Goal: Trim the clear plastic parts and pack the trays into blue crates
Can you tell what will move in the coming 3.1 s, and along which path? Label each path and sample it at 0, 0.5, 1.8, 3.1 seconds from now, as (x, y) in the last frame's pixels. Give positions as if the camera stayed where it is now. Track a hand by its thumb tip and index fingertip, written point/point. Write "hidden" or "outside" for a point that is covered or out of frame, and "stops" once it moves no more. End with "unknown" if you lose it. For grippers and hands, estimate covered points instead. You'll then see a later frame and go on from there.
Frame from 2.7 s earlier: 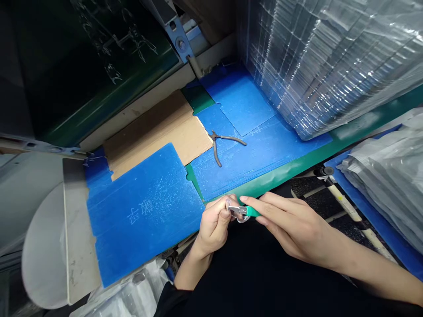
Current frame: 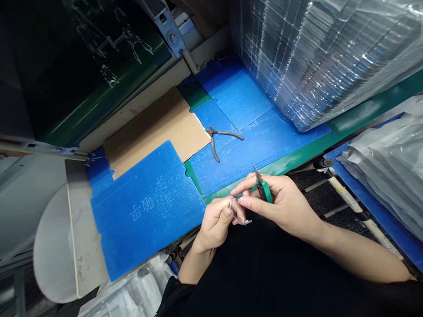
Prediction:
green utility knife: (263, 187) (259, 189) (289, 170) (246, 209)
clear plastic part: (239, 214) (246, 216) (232, 162) (202, 202)
left hand: (230, 208)/(243, 222) (237, 214)/(248, 222) (248, 220)/(248, 189) (221, 212)/(220, 207)
right hand: (235, 200)/(234, 198) (236, 215)/(239, 207) (261, 169)/(262, 170) (249, 214)/(245, 210)

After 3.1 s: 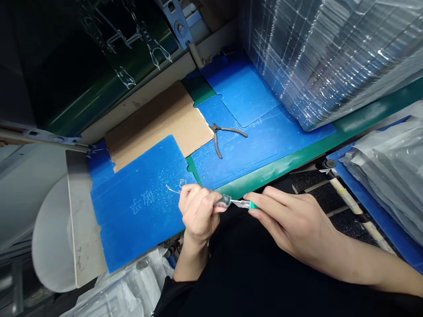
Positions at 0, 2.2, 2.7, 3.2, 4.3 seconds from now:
green utility knife: (250, 204) hidden (208, 199) (252, 99) (263, 106)
clear plastic part: (111, 58) hidden hidden hidden (143, 166)
clear plastic part: (147, 38) hidden hidden hidden (176, 139)
clear zigzag plastic runner: (126, 39) (126, 39) (126, 39) (126, 39) (145, 151)
left hand: (225, 207)/(223, 202) outside unknown

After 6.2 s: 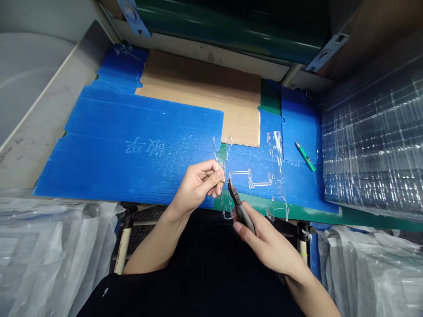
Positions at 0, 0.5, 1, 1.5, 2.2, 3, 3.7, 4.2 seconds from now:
metal cutting pliers: (241, 208) (251, 210) (265, 201) (272, 227) (275, 215) (277, 212) (282, 205) (299, 222)
clear plastic part: (224, 177) (239, 181) (244, 167) (241, 162) stops
clear plastic part: (277, 173) (285, 179) (283, 182) (290, 186) (264, 181) (263, 182) (267, 188) (261, 180)
clear zigzag plastic runner: (251, 179) (260, 181) (269, 177) (275, 181) (285, 187) (284, 188) (281, 187) (284, 169)
left hand: (226, 171)/(220, 183) (242, 173)/(233, 185) (254, 168)/(239, 174) (293, 184)/(300, 182) (278, 181)/(261, 189) (275, 182)/(260, 190) (283, 184)/(264, 187) (267, 174)/(260, 168)
right hand: (233, 222)/(235, 223) (244, 224)/(245, 227) (258, 210)/(255, 213) (263, 238)/(265, 239) (261, 224)/(260, 226) (261, 223)/(259, 223) (266, 210)/(264, 212) (282, 226)/(274, 226)

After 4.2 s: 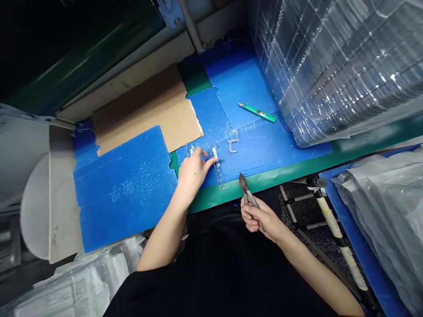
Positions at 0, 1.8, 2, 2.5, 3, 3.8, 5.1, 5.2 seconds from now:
green utility knife: (258, 112) (231, 157) (220, 174) (205, 203) (206, 203) (208, 197) (196, 229) (196, 228)
metal cutting pliers: (249, 195) (226, 122) stops
clear plastic part: (217, 166) (173, 181) (173, 193) (145, 206) (142, 209) (169, 220) (179, 234) (178, 234)
left hand: (217, 158)/(208, 156) (170, 186)/(176, 176) (169, 197)/(179, 198) (163, 209)/(164, 208) (161, 213)/(166, 211) (149, 226)/(178, 223) (161, 234)/(185, 243) (158, 235)/(184, 244)
right hand: (241, 205)/(244, 206) (220, 158)/(224, 158) (205, 184)/(201, 179) (193, 214)/(187, 205) (192, 211)/(189, 204) (198, 211)/(176, 200) (190, 237)/(170, 235) (189, 238)/(168, 233)

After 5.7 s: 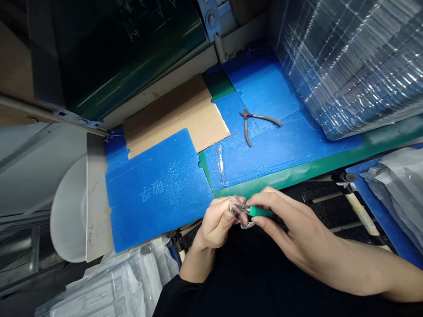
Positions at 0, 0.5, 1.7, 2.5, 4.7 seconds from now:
green utility knife: (258, 211) (255, 207) (279, 187) (275, 190) hidden
clear plastic part: (241, 216) (238, 210) (214, 180) (225, 187) hidden
left hand: (231, 214)/(247, 226) (230, 207)/(244, 219) (193, 178)/(185, 164) (230, 192)/(238, 192) outside
right hand: (258, 215)/(243, 212) (254, 211)/(247, 212) (251, 187)/(253, 191) (253, 195)/(252, 189) unknown

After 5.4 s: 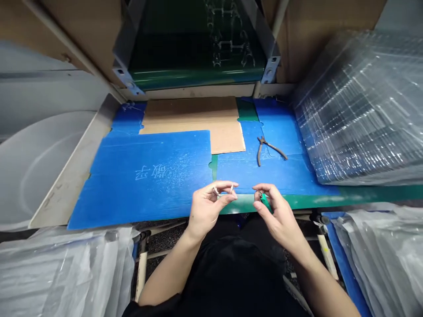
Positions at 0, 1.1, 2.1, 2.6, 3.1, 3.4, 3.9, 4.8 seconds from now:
green utility knife: (264, 199) (254, 203) (251, 220) (251, 224) (250, 220) (251, 216) (287, 202) (269, 200)
clear plastic part: (228, 189) (218, 193) (244, 217) (244, 221) (240, 220) (240, 216) (224, 191) (230, 191)
left hand: (236, 194)/(238, 186) (240, 206)/(245, 193) (256, 245)/(259, 229) (256, 242)/(242, 241) (254, 238)/(237, 237) (251, 236)/(247, 232) (209, 189)/(221, 181) (249, 203)/(246, 199)
right hand: (251, 200)/(251, 193) (258, 208)/(251, 201) (266, 223)/(245, 214) (266, 230)/(246, 219) (264, 231)/(244, 215) (260, 228)/(245, 207) (257, 201)/(257, 187) (267, 204)/(260, 192)

